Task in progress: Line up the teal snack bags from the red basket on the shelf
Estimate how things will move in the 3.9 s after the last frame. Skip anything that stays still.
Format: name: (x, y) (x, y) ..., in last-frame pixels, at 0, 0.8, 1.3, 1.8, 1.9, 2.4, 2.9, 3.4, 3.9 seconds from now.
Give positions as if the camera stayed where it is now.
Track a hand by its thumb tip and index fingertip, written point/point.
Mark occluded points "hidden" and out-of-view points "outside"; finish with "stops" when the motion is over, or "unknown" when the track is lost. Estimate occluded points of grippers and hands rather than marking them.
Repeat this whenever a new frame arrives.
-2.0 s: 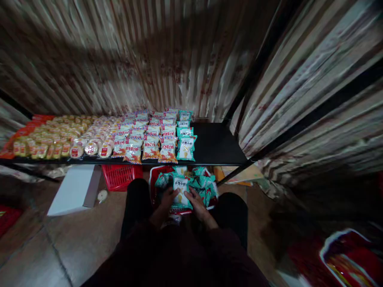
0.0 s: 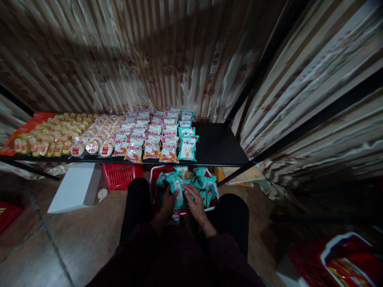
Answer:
teal snack bag: (177, 191) (179, 192) (180, 191) (184, 189) (184, 190) (188, 188) (202, 178) (213, 159) (215, 143)
left hand: (179, 189)/(176, 185) (177, 187)/(177, 186) (175, 188)/(175, 185) (176, 190)/(180, 186) (177, 191)/(180, 185) (183, 196)/(183, 183) (195, 188)/(197, 175) (209, 169)/(210, 157) (213, 154)/(212, 141)

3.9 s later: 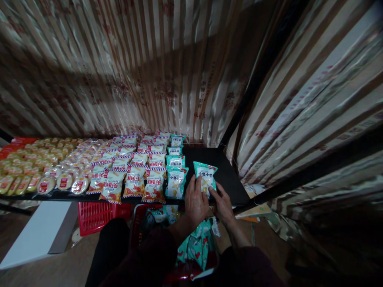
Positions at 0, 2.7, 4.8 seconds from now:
teal snack bag: (205, 179) (192, 143) (189, 146)
left hand: (203, 194)/(201, 177) (196, 148)/(193, 148) (196, 205)/(200, 198)
right hand: (210, 187)/(210, 180) (195, 149)/(196, 144) (196, 199)/(190, 190)

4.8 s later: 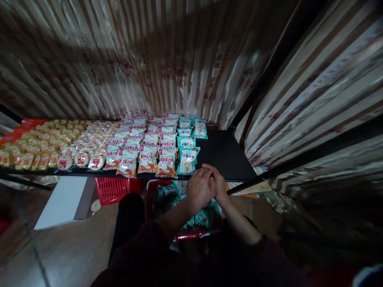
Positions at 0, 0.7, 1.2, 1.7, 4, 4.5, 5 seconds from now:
red basket with white handles: (184, 209) (183, 206) (184, 210) (192, 207) (199, 212) stops
left hand: (210, 179)/(213, 173) (180, 233)/(177, 231) (177, 239)/(187, 233) unknown
right hand: (207, 175)/(202, 167) (184, 222)/(181, 219) (191, 229)/(191, 235) (197, 230)/(194, 233) unknown

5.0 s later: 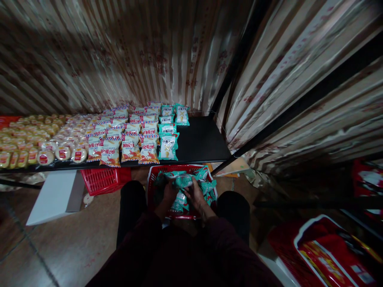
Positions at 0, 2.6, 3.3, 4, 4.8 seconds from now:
teal snack bag: (184, 183) (192, 184) (189, 186) (188, 185) (182, 182)
right hand: (192, 178)/(188, 181) (193, 186)/(191, 181) (193, 184)/(191, 181) (195, 182)/(193, 179) (191, 185)/(188, 181)

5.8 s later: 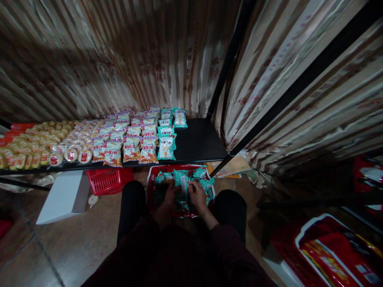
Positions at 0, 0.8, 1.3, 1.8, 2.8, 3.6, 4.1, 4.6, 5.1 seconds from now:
teal snack bag: (181, 186) (187, 183) (189, 181) (193, 174) (194, 153) (191, 135) (188, 127) (185, 121) (183, 119)
right hand: (190, 186)/(187, 183) (190, 186)/(190, 181) (193, 184)/(193, 178) (197, 179)/(196, 172) (200, 157)/(199, 153) (196, 140)/(195, 139) (193, 131)/(192, 131) (190, 127)/(189, 126) (187, 126)/(187, 125)

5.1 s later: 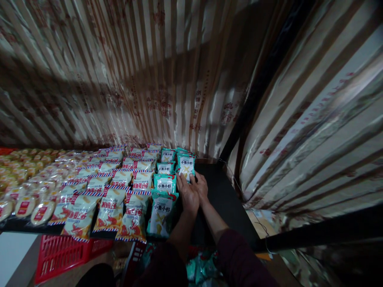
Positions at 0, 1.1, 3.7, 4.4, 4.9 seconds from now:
teal snack bag: (186, 167) (184, 168) (181, 174) stops
left hand: (189, 184)/(183, 173) (187, 186)/(184, 176) outside outside outside
right hand: (191, 176)/(191, 172) (188, 167)/(191, 163) outside/(180, 286) outside/(181, 274) outside/(205, 271)

